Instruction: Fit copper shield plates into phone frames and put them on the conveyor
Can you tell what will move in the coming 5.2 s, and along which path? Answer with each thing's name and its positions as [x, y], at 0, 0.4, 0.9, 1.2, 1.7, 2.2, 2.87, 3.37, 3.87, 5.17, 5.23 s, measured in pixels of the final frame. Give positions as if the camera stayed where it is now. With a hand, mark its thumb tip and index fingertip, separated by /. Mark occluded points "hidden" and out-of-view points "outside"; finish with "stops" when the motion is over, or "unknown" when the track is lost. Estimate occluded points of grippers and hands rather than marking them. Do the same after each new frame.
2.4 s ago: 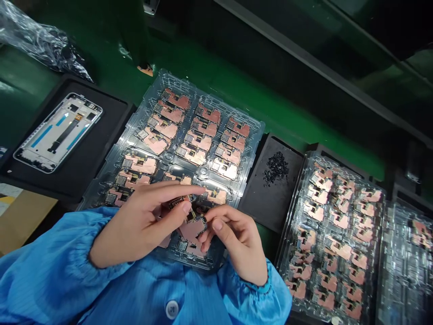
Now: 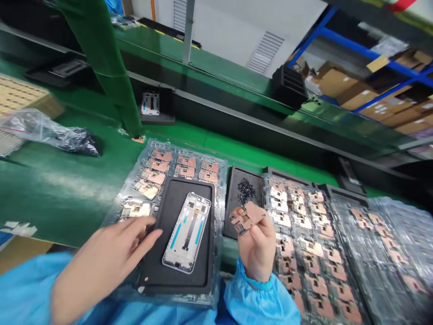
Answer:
black tray with phone frame: [181, 237] [184, 237] [184, 237] [184, 237] [184, 237] [184, 237] [184, 231] [219, 147] [247, 136] stops
black tray with phone frame: [156, 105] [156, 105] [156, 105] [156, 105] [156, 105] [156, 105] [156, 105] [156, 105] [156, 105] [199, 236] [200, 233]
copper shield plate: [247, 218] [226, 208] [198, 206] [197, 206] [198, 206] [199, 205] [201, 202] [230, 136] [238, 125] hidden hidden
left hand: [158, 235]/[158, 226] [194, 233]/[202, 222] [182, 265]/[200, 265] [182, 267]/[200, 265] [182, 271]/[199, 265] [183, 266]/[199, 265] [162, 225]/[156, 213] [206, 127]/[198, 130] [218, 129]/[215, 124] [159, 293]/[175, 281] [173, 281]/[179, 266]
right hand: [253, 223]/[250, 207] [224, 213]/[226, 202] [197, 207]/[192, 199] [196, 206]/[190, 198] [196, 206]/[191, 198] [197, 211]/[191, 198] [215, 228]/[211, 226] [248, 223]/[247, 216] [235, 207]/[234, 206] [241, 215]/[238, 220] [240, 215]/[238, 220]

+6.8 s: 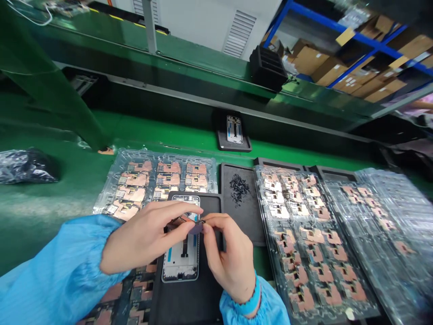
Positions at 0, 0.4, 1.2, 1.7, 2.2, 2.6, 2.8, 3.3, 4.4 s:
black tray with phone frame: [189, 257] [189, 257] [189, 257] [189, 257] [189, 257] [189, 257] [189, 257] [189, 257] [180, 257]
copper shield plate: [191, 224] [191, 220] [193, 230] [190, 231] [190, 238] [188, 241] [190, 243] [203, 244] [259, 238]
left hand: [194, 221]/[203, 215] [195, 221]/[204, 212] [193, 228]/[206, 213] [197, 221]/[203, 212] [198, 228]/[204, 216] [197, 231]/[205, 218] [196, 232]/[206, 220] [203, 236]/[201, 205] [173, 220]/[178, 207]
right hand: [209, 226]/[203, 229] [210, 229]/[202, 226] [208, 229]/[205, 233] [214, 223]/[204, 232] [212, 228]/[204, 236] [208, 244]/[198, 239] [212, 251]/[210, 228] [194, 271]/[203, 237] [262, 256]/[254, 225]

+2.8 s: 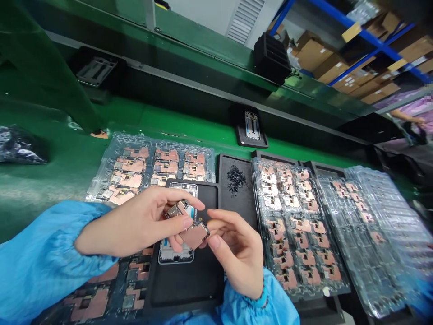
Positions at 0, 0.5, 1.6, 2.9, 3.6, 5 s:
black tray with phone frame: [185, 242] [185, 242] [177, 241] [168, 233] [168, 233] [178, 244]
copper shield plate: [190, 227] [194, 233] [238, 221] [149, 180] [149, 179] [181, 192]
left hand: [196, 217]/[205, 206] [204, 221]/[201, 192] [172, 206]/[176, 194] [167, 258]/[192, 259] [169, 257]/[194, 258] [160, 221]/[159, 208]
right hand: [212, 235]/[211, 213] [196, 252]/[203, 222] [261, 239]/[254, 211] [179, 192]/[177, 186] [179, 191]/[172, 185] [218, 221]/[218, 208]

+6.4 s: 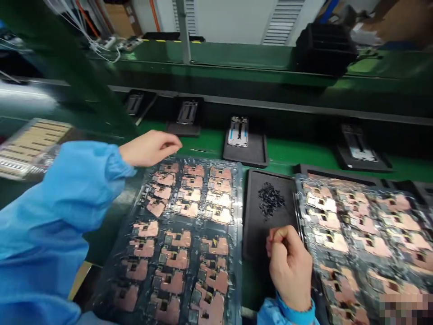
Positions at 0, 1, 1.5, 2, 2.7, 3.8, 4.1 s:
black tray with phone frame: [244, 141] [244, 141] [255, 137] [264, 133] stops
copper shield plate: hidden [183, 179] [213, 165] [239, 152] [202, 214] [204, 208] [204, 209]
left hand: [179, 147]/[180, 147] [189, 169]/[195, 171] unknown
right hand: [273, 237]/[274, 246] [244, 226]/[238, 223] [271, 203]/[260, 197] [254, 210]/[263, 204] [198, 229]/[220, 220] [201, 224]/[215, 223] [200, 223]/[210, 223]

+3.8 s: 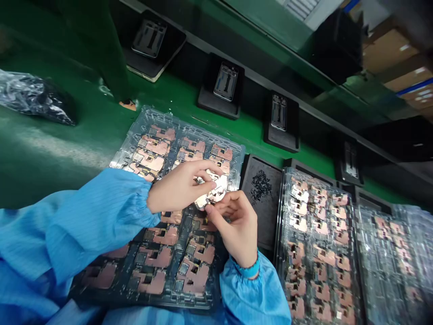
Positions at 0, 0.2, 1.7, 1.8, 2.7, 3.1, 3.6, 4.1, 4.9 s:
black tray with phone frame: [222, 86] [222, 86] [222, 86] [222, 86] [222, 86] [222, 86] [222, 86] [222, 86] [254, 122]
copper shield plate: [211, 189] [213, 190] hidden [212, 186] [214, 197] [211, 202] [217, 205] [323, 225] [334, 229]

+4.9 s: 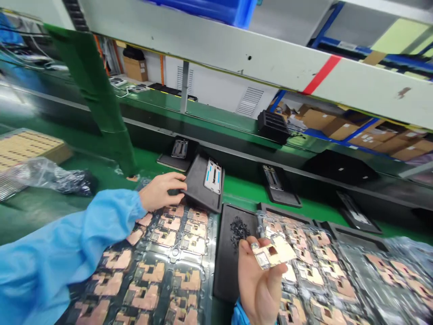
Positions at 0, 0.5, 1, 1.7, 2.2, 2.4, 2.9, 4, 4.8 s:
black tray with phone frame: [205, 181] [155, 270] [150, 272] [131, 246] [131, 246] [131, 246] [131, 246] [151, 264] [226, 181]
copper shield plate: [273, 252] [246, 239] [219, 218] [177, 221] [178, 223] [178, 221] [180, 222] [181, 222] [236, 164]
left hand: [182, 193]/[185, 190] [90, 322]/[99, 323] [173, 241]/[179, 227] [157, 293]/[180, 288] [159, 292]/[181, 288] [159, 293]/[181, 287] [160, 289]/[181, 284] [146, 223]/[138, 230] [219, 158]/[215, 158]
right hand: [286, 261]/[269, 244] [246, 246]/[243, 230] [216, 220]/[217, 209] [171, 226]/[167, 219] [174, 225]/[169, 220] [174, 224]/[169, 219] [177, 228]/[170, 219] [192, 233]/[173, 218] [234, 246]/[219, 234]

